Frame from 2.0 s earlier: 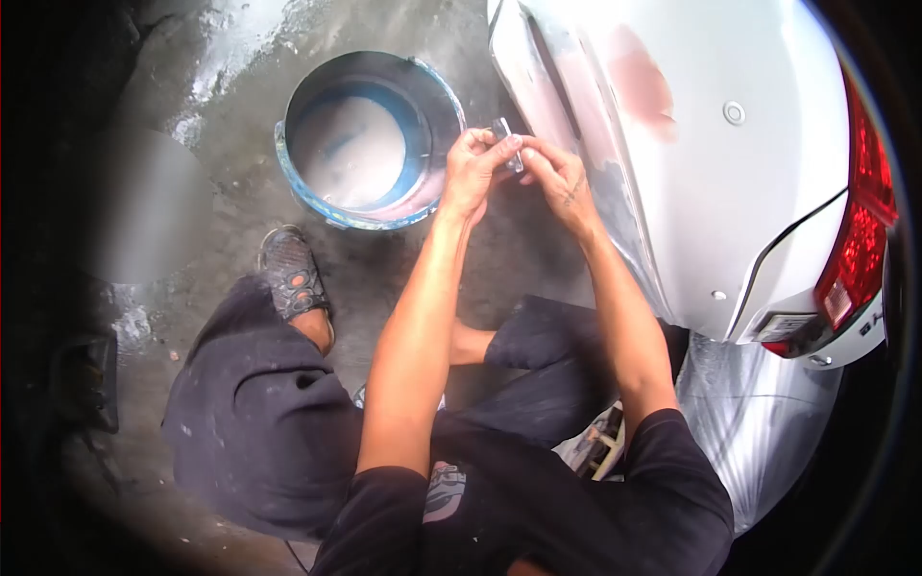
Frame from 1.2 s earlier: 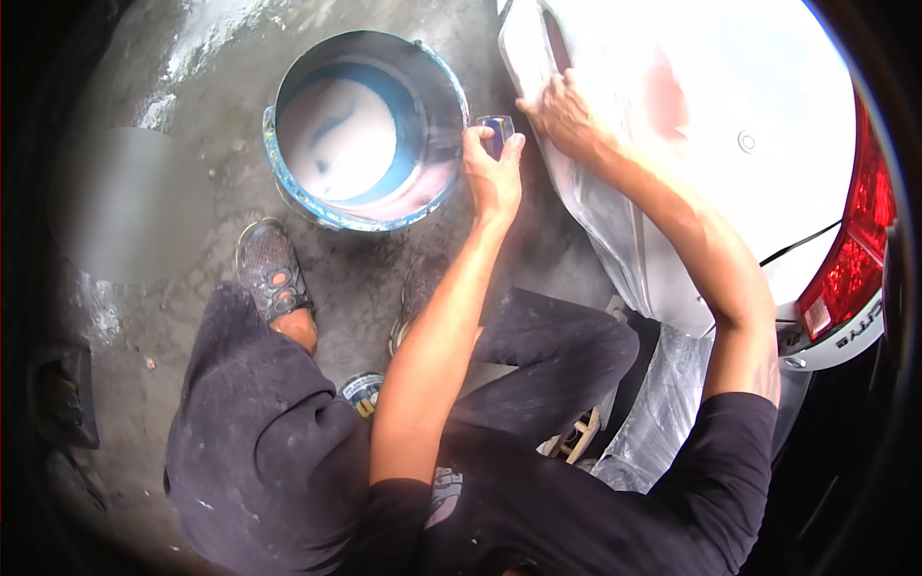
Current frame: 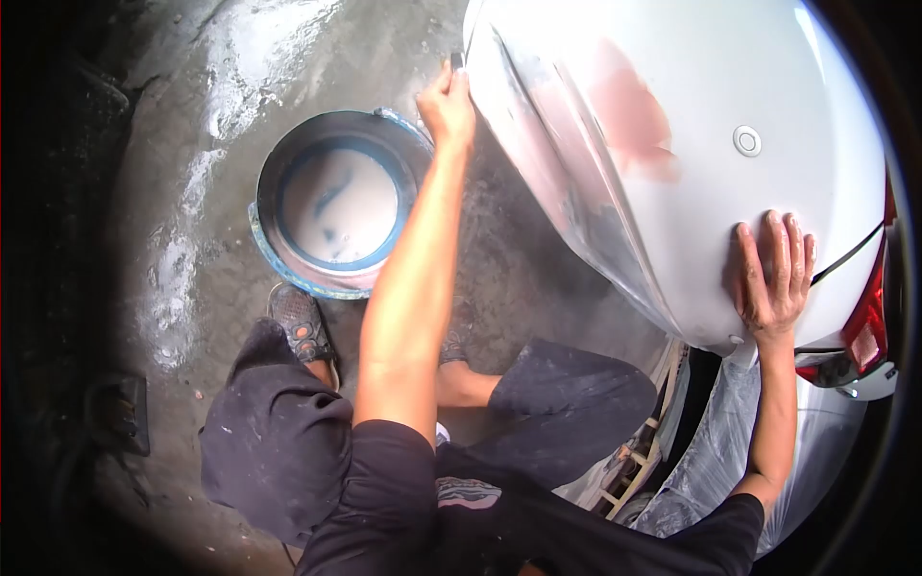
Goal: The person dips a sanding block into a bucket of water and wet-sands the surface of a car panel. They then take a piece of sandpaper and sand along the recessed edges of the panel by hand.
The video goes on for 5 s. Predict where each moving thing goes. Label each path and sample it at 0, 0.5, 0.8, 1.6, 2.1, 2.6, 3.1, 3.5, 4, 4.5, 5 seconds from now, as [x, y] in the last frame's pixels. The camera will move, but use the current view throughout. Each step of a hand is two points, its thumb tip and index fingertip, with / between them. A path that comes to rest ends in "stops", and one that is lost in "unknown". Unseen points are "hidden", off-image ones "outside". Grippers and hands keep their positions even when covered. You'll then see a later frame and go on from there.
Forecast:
blue sanding block wrapped in sandpaper: [455, 66] [472, 117] [453, 78] [471, 81] [509, 126] [497, 77] [484, 73] [495, 82] [513, 119] [477, 63] [507, 105]
left hand: [469, 73]/[456, 63] [483, 120]/[458, 101] [476, 87]/[458, 72] [497, 88]/[477, 71] [516, 146]/[521, 118] [486, 103]/[512, 73] [481, 84]/[493, 56] [489, 110]/[507, 75] [499, 143]/[527, 116] [484, 80]/[483, 50] [505, 129]/[524, 100]

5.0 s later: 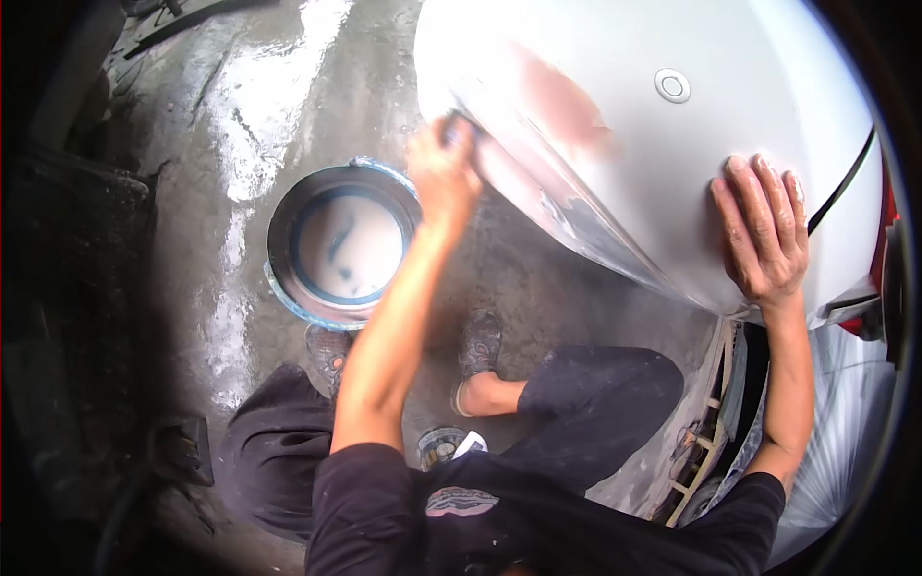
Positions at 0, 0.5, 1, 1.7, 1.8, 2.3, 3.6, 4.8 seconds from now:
blue sanding block wrapped in sandpaper: [455, 127] [451, 117] [426, 77] [418, 70] [447, 105] [422, 67] [435, 133] [433, 131]
left hand: [462, 150]/[468, 118] [453, 155]/[465, 114] [435, 108]/[442, 77] [423, 106]/[435, 77] [440, 132]/[459, 105] [428, 93]/[433, 71] [453, 134]/[434, 124] [455, 129]/[432, 121]
right hand: [735, 201]/[719, 174] [731, 200]/[718, 173] [734, 203]/[718, 175] [736, 206]/[717, 172] [737, 205]/[718, 171] [742, 209]/[719, 173] [752, 230]/[747, 201] [739, 204]/[722, 176]

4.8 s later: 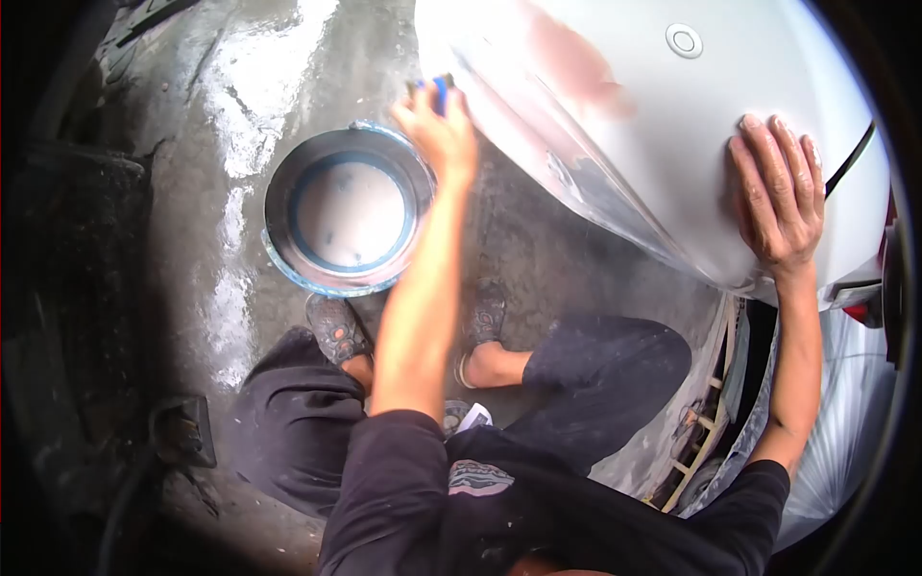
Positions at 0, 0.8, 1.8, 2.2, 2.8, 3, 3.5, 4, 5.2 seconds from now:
blue sanding block wrapped in sandpaper: [436, 92] [450, 112] [451, 104] [463, 112] [505, 143] [478, 115] [445, 105] [492, 144] [510, 152]
left hand: [459, 89]/[436, 82] [476, 104]/[441, 101] [476, 93]/[444, 98] [486, 105]/[455, 100] [529, 140]/[496, 132] [501, 113]/[471, 110] [474, 101]/[444, 105] [509, 130]/[473, 127] [525, 139]/[488, 136]
right hand: [752, 165]/[736, 135] [748, 164]/[738, 137] [755, 168]/[742, 141] [758, 180]/[754, 162] [763, 169]/[768, 156] [756, 174]/[753, 160] [753, 170]/[753, 155] unknown

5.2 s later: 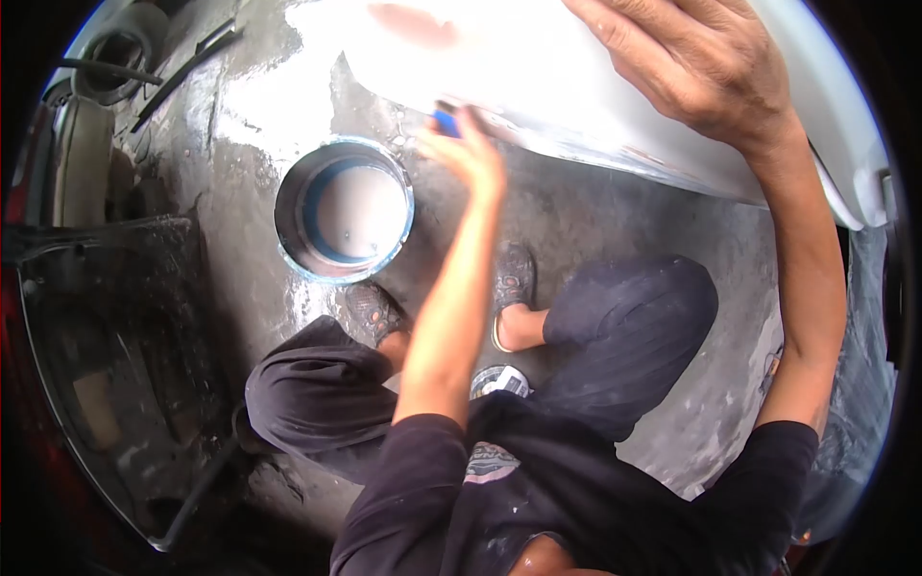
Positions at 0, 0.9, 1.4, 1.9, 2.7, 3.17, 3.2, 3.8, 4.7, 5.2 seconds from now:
blue sanding block wrapped in sandpaper: [447, 120] [437, 118] [366, 89] [391, 102] [377, 95] [442, 122] [455, 127] [385, 97] [347, 263] [334, 279]
left hand: [453, 103]/[423, 113] [443, 104]/[416, 113] [386, 84]/[369, 91] [409, 91]/[384, 103] [394, 84]/[371, 92] [457, 108]/[424, 117] [455, 107]/[423, 116] [401, 87]/[376, 94] [321, 289]/[288, 261] [311, 291]/[287, 248]
right hand: [594, 12]/outside [593, 20]/outside [604, 9]/outside [614, 18]/outside [620, 1]/outside [603, 7]/outside [604, 7]/outside [610, 25]/outside [363, 251]/[342, 233] [332, 274]/[324, 260]

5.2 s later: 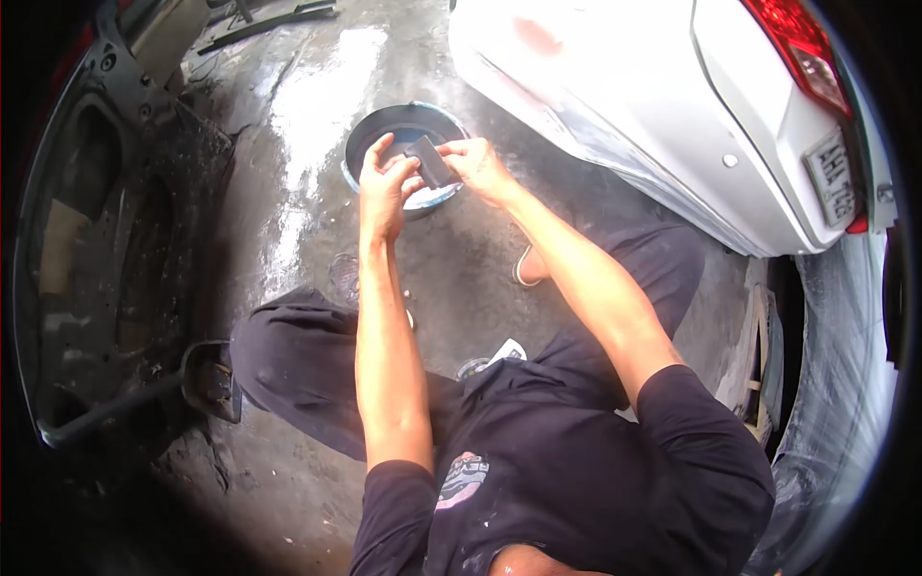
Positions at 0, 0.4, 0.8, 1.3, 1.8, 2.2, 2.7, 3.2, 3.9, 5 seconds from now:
blue sanding block wrapped in sandpaper: [429, 163] [405, 160] [424, 144] [514, 117] [475, 89] [485, 95] [470, 86] [486, 100] [490, 99] [526, 124]
left hand: [416, 156]/[391, 134] [374, 148]/[357, 129] [360, 154]/[340, 134] [373, 132]/[352, 125] [371, 129]/[349, 127] stops
right hand: [436, 153]/[424, 148] [408, 167]/[403, 154] [436, 157]/[424, 146] [510, 125]/[506, 106] [484, 105]/[479, 88] [493, 114]/[485, 93] [485, 109]/[478, 89] [495, 114]/[487, 95] [497, 116]/[492, 95] [517, 131]/[512, 110]

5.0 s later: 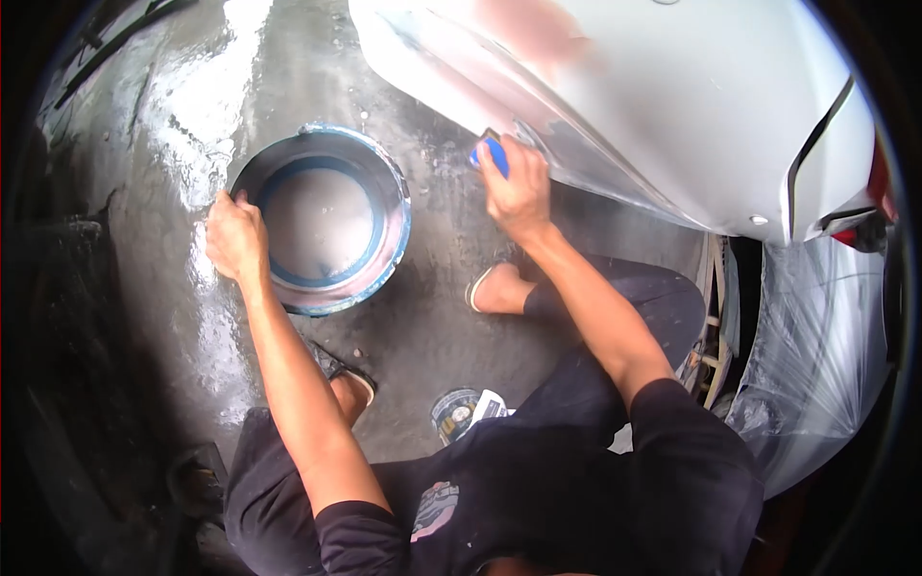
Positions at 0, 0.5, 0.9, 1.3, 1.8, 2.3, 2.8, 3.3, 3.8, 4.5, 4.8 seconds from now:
blue sanding block wrapped in sandpaper: [491, 153] [409, 96] [378, 75] [385, 84] [337, 57] [366, 80] [380, 105] [363, 70] [371, 75] [366, 68] [424, 118]
right hand: [476, 161]/[468, 133] [416, 120]/[401, 92] [383, 100]/[372, 69] [390, 105]/[372, 76] [354, 78]/[342, 57] [368, 90]/[357, 70] [379, 113]/[370, 97] [375, 95]/[362, 71] [387, 99]/[365, 69] [389, 100]/[364, 71] [431, 129]/[411, 100]

